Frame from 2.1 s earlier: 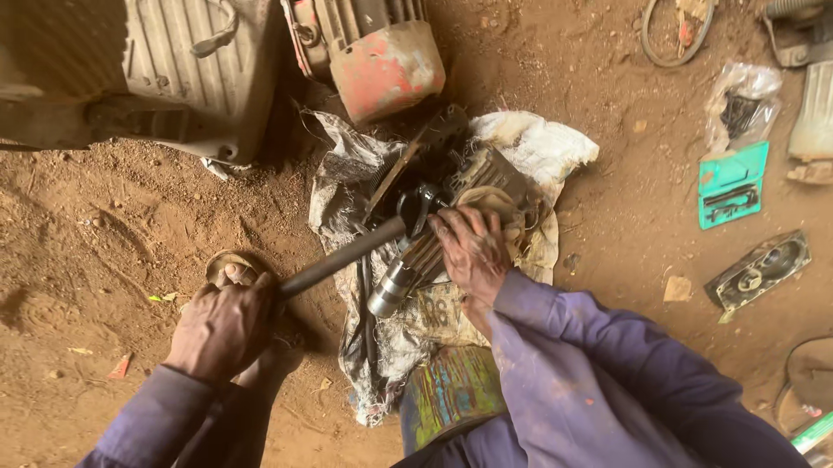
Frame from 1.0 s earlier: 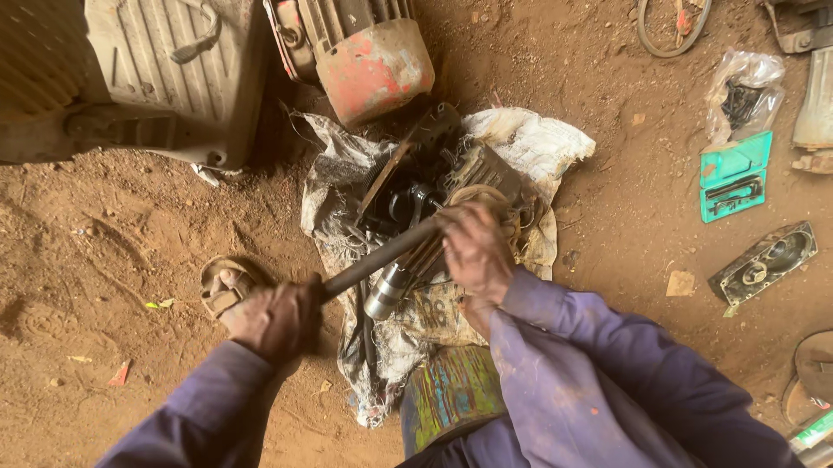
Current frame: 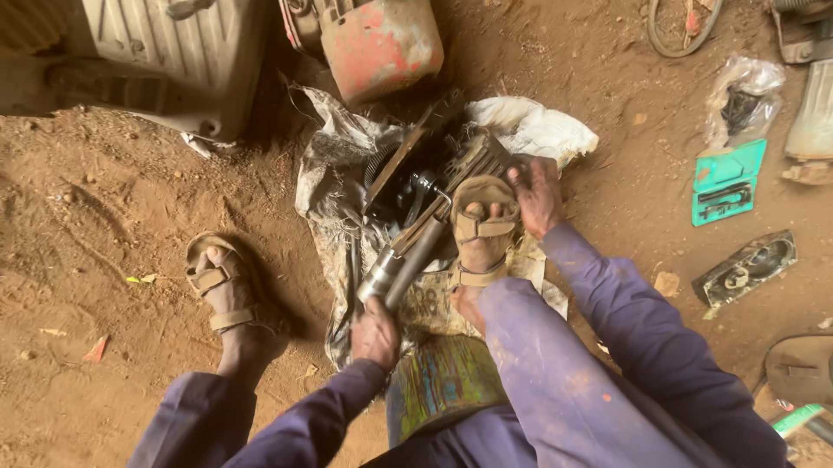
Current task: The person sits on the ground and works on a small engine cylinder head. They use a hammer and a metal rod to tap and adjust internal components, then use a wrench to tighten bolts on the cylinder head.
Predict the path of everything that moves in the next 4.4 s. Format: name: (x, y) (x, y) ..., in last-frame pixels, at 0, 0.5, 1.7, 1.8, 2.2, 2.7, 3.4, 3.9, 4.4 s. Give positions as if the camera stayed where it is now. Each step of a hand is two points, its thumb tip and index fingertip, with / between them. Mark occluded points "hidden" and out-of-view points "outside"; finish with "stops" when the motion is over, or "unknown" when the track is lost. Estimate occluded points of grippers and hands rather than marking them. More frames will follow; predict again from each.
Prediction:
hammer with metal pipe handle: (405, 273) (395, 273) (301, 228) (310, 231) (318, 220) (456, 199) (500, 218) (502, 208) (498, 218)
L-shaped hex wrench: (440, 192) (438, 193) hidden hidden (423, 182) hidden hidden (415, 178) (415, 178)
left hand: (391, 309)/(383, 316) (378, 304)/(371, 308) (313, 265)/(295, 258) (318, 265)/(300, 259) (325, 256)/(314, 259) (392, 190)/(389, 162) (409, 168)/(405, 162) (405, 177)/(374, 144) (375, 158)/(377, 152)
right hand: (510, 169)/(519, 161) (464, 198)/(466, 183) (401, 184)/(407, 176) (407, 180)/(412, 170) (419, 175)/(431, 164) (483, 216)/(470, 193) (521, 238)/(540, 223) (518, 230)/(519, 234) (499, 226)/(489, 235)

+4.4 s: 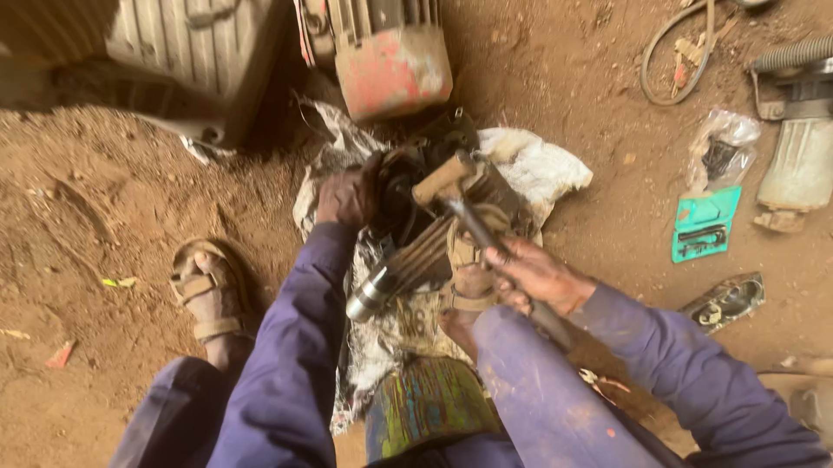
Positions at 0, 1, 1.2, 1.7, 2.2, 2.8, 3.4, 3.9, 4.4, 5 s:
hammer with metal pipe handle: (492, 244) (494, 242) (704, 166) (648, 151) (572, 188) (603, 168) (621, 163) (521, 225) (476, 259) (486, 236)
left hand: (372, 175)/(375, 169) (387, 166)/(369, 181) (384, 164)/(370, 180) (387, 161)/(373, 172) (388, 162)/(373, 173) (380, 162)/(368, 169) (387, 163)/(370, 169) stops
right hand: (492, 252)/(481, 261) (506, 250)/(498, 257) (670, 170)/(615, 194) (636, 176)/(621, 196) (571, 203)/(563, 222) (597, 194)/(593, 205) (605, 200)/(601, 206) (527, 241)/(528, 242) (475, 259)/(483, 270) (480, 247)/(491, 256)

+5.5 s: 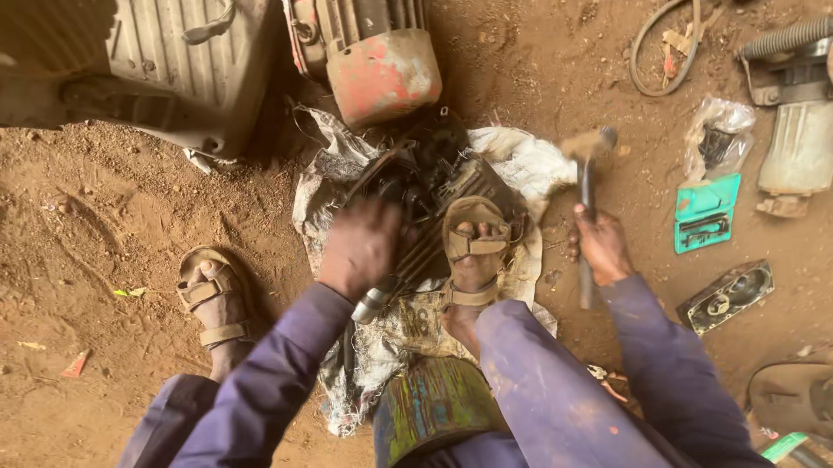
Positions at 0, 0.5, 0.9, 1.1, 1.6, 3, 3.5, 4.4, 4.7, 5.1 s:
L-shaped hex wrench: hidden (402, 228) hidden hidden hidden (429, 202) (432, 198) (408, 217) stops
left hand: (398, 224)/(384, 214) (392, 215)/(391, 214) (381, 183)/(352, 155) (380, 170)/(358, 165) (378, 163)/(370, 187) (399, 163)/(376, 167) (398, 157)/(371, 165) (385, 249)/(385, 229) (403, 256)/(399, 256) (385, 239)/(385, 253)
right hand: (575, 211)/(571, 226) (453, 236)/(456, 211) (425, 203)/(430, 191) (424, 204)/(418, 192) (411, 241)/(401, 225) (447, 198)/(445, 193) (439, 199)/(442, 190) (478, 190)/(485, 185) (479, 201)/(484, 198) (470, 209)/(476, 206)

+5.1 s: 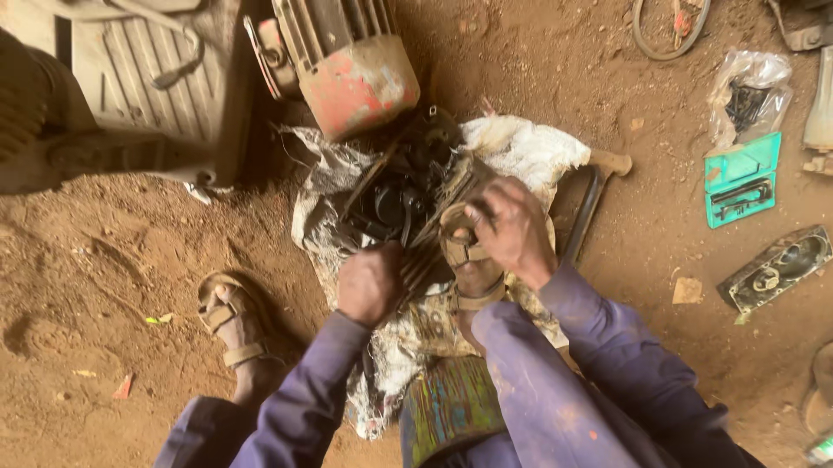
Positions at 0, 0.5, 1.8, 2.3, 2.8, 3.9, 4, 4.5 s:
L-shaped hex wrench: (406, 224) hidden (444, 179) (445, 179) (443, 199) (437, 201) (437, 199) hidden
left hand: (389, 246)/(391, 259) (425, 184)/(418, 178) (432, 217)/(424, 219) (384, 201)/(340, 206) (413, 190)/(341, 203) (391, 197)/(348, 199) (388, 195)/(347, 198) (390, 189)/(365, 186)
right hand: (468, 209)/(474, 205) (441, 202)/(449, 212) (430, 203)/(451, 206) (438, 198)/(463, 193) (447, 194)/(465, 177) (451, 179)/(456, 167) (455, 176)/(457, 166) (427, 183)/(426, 165)

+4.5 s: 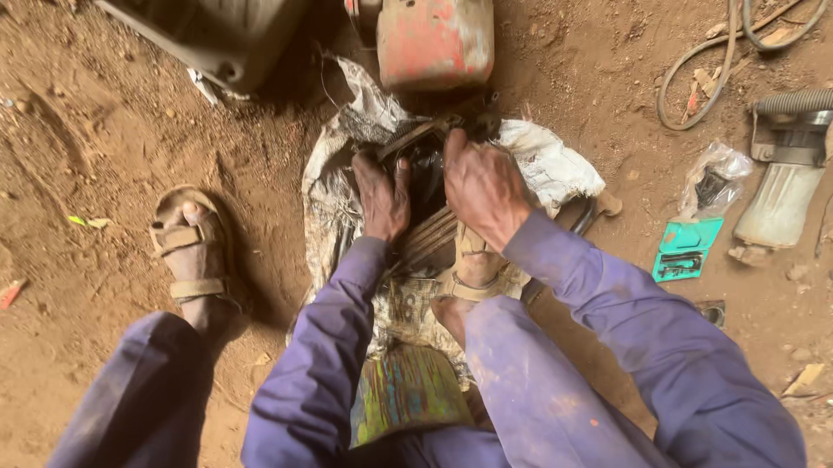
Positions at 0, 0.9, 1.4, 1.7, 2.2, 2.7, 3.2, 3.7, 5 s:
hammer with metal pipe handle: (584, 221) (584, 221) (563, 248) (579, 246) (531, 212) (672, 169) (691, 135) (652, 130) (548, 187)
left hand: (403, 155)/(371, 145) (447, 166)/(435, 141) (455, 173)/(415, 127) (456, 172)/(408, 113) (458, 177)/(394, 116) (457, 172)/(391, 118) (453, 171)/(380, 121) (455, 171)/(377, 124) (444, 174)/(368, 121)
right hand: (458, 159)/(462, 140) (455, 172)/(446, 136) (560, 240)/(568, 254) (577, 237)/(579, 247) (547, 213)/(525, 224) (652, 174)/(609, 189) (658, 162)/(630, 167) (633, 148)/(596, 158) (540, 191)/(532, 208)

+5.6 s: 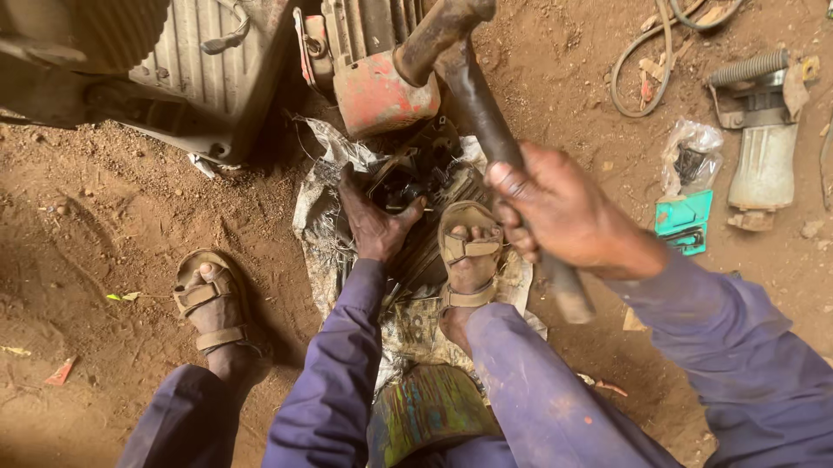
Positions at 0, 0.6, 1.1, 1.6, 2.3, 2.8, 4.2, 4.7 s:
hammer with metal pipe handle: (501, 149) (546, 202) (534, 241) (537, 223) stops
L-shaped hex wrench: (419, 208) hidden hidden hidden (447, 195) (451, 184) hidden hidden
left hand: (421, 203)/(343, 166) (417, 220)/(410, 210) (407, 216)/(401, 222) (378, 201)/(365, 197) (384, 187)/(374, 179) (398, 175)/(379, 179) (393, 200)/(373, 191) (402, 184)/(384, 198)
right hand: (486, 189)/(488, 203) (541, 203)/(534, 216) (534, 239)/(527, 254) (412, 233)/(417, 205) (457, 163)/(452, 171) (450, 193)/(460, 193) (442, 237)/(432, 228) (406, 282)/(417, 224)

